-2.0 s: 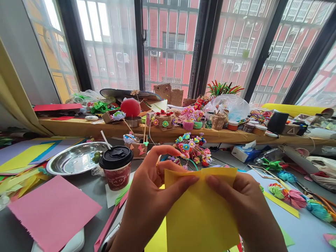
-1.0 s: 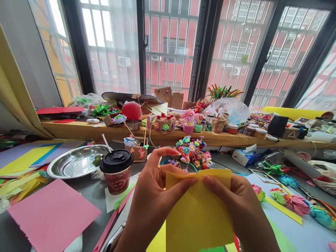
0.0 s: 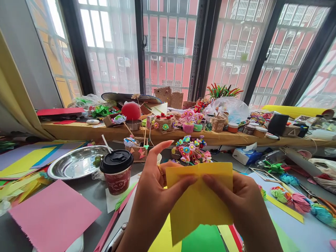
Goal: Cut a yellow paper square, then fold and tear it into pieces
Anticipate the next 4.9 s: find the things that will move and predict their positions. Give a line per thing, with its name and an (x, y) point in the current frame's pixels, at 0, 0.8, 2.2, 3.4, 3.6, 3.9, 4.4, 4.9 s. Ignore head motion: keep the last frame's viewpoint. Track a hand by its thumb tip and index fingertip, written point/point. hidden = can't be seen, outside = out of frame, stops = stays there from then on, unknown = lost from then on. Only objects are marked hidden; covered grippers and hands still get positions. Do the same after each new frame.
yellow paper sheet: (200, 197) (198, 197) (199, 191) (201, 194) (200, 189) (204, 193) (201, 184) (200, 185)
left hand: (196, 172)/(172, 145) (197, 172)/(173, 156) (195, 172)/(179, 159) (197, 170)/(174, 166) (199, 174)/(181, 167) (201, 171)/(180, 164) (198, 167)/(176, 162) (197, 169)/(179, 164)
right hand: (204, 174)/(202, 179) (205, 175)/(201, 178) (209, 170)/(207, 172) (209, 169)/(205, 174) (208, 172)/(203, 177) (211, 170)/(205, 175) stops

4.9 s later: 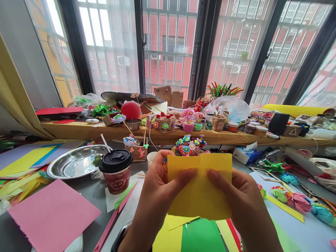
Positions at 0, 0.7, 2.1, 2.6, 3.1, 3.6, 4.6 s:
yellow paper sheet: (200, 185) (198, 197) (199, 198) (201, 185) (200, 189) (201, 180) (196, 173)
left hand: (197, 169)/(178, 163) (197, 177)/(193, 180) (197, 178)/(197, 181) (199, 176)/(198, 175) (198, 177)/(197, 178) (197, 176)/(196, 178) (195, 173)/(192, 174)
right hand: (210, 169)/(204, 174) (207, 171)/(204, 180) (204, 173)/(202, 176) (205, 178)/(202, 175) (206, 175)/(201, 176) (207, 175)/(204, 176) (203, 174)/(201, 174)

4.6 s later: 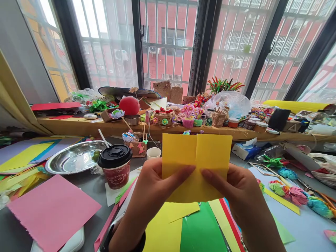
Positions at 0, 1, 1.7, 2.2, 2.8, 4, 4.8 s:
yellow paper sheet: (196, 168) (199, 181) (199, 181) (198, 182) (193, 186) (194, 182) (198, 184)
left hand: (195, 167)/(192, 168) (200, 175)/(197, 176) (196, 172)/(195, 183) (197, 177)/(195, 179) (195, 183)/(193, 184) (192, 186)/(193, 185) (196, 182)/(196, 186)
right hand: (203, 169)/(201, 169) (206, 178)/(198, 179) (207, 173)/(201, 179) (204, 174)/(198, 181) (198, 178)/(190, 180) (198, 178)/(190, 178) (204, 177)/(198, 186)

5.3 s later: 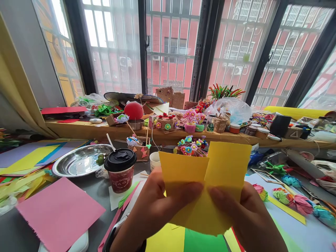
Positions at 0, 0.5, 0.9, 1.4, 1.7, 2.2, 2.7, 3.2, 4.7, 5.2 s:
yellow paper sheet: (205, 189) (204, 184) (206, 186) (204, 183) (205, 183) (202, 187) (204, 185) (208, 187) (208, 180) (209, 176)
left hand: (204, 186)/(205, 184) (203, 183)/(205, 182) (206, 181)/(207, 179) (206, 180)/(206, 179) (209, 179)/(205, 178) (206, 184)/(206, 182) (206, 181)/(204, 178) (213, 193)/(218, 176) (213, 196)/(214, 192) (213, 189)/(210, 189)
right hand: (210, 187)/(201, 182) (211, 183)/(202, 180) (212, 182)/(205, 179) (211, 181)/(205, 179) (211, 179)/(206, 178) (209, 186)/(200, 184) (212, 182)/(205, 186) (212, 188)/(206, 184) (215, 187)/(204, 182) (215, 182)/(202, 179)

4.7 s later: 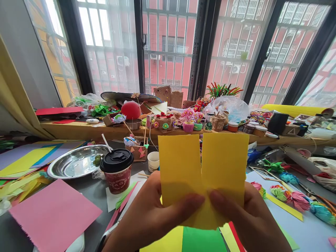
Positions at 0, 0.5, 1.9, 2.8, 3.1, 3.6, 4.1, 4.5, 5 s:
yellow paper sheet: (203, 181) (204, 177) (206, 164) (210, 162) (203, 162) (205, 157) (205, 154) (205, 152) (203, 151)
left hand: (207, 197)/(209, 192) (207, 189)/(205, 190) (207, 195)/(206, 209) (205, 189)/(207, 204) (205, 192)/(203, 203) (203, 188)/(202, 207) (204, 186)/(206, 200) (204, 184)/(204, 196) (205, 183)/(204, 202)
right hand: (209, 188)/(198, 183) (210, 182)/(197, 180) (210, 182)/(208, 202) (209, 182)/(205, 196) (208, 186)/(204, 194) (210, 183)/(209, 198) (210, 178)/(211, 193) (211, 179)/(212, 195) (205, 180)/(207, 195)

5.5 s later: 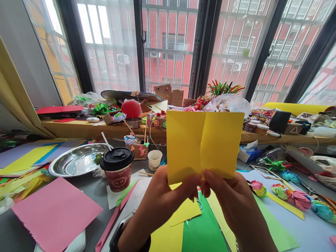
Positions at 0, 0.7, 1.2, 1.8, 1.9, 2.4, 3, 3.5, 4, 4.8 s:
yellow paper sheet: (203, 146) (215, 142) (189, 155) (184, 155) (185, 156) (183, 153) (178, 152) (198, 187) stops
small yellow paper rectangle: hidden (183, 169) (176, 195) stops
left hand: (203, 180)/(203, 195) (180, 191)/(175, 198) (183, 158)/(187, 156) (184, 159)/(186, 161) (183, 159)/(183, 164) (186, 158)/(189, 167) (181, 152)/(187, 157) (200, 179)/(194, 198) (202, 178)/(202, 189) (201, 178)/(200, 188)
right hand: (205, 172)/(205, 186) (206, 159)/(204, 168) (187, 179)/(189, 190) (199, 163)/(196, 160) (197, 163)/(195, 164) (201, 164)/(193, 149) (192, 172)/(179, 155) (195, 163)/(190, 163) (198, 162)/(195, 164) (198, 162)/(198, 169)

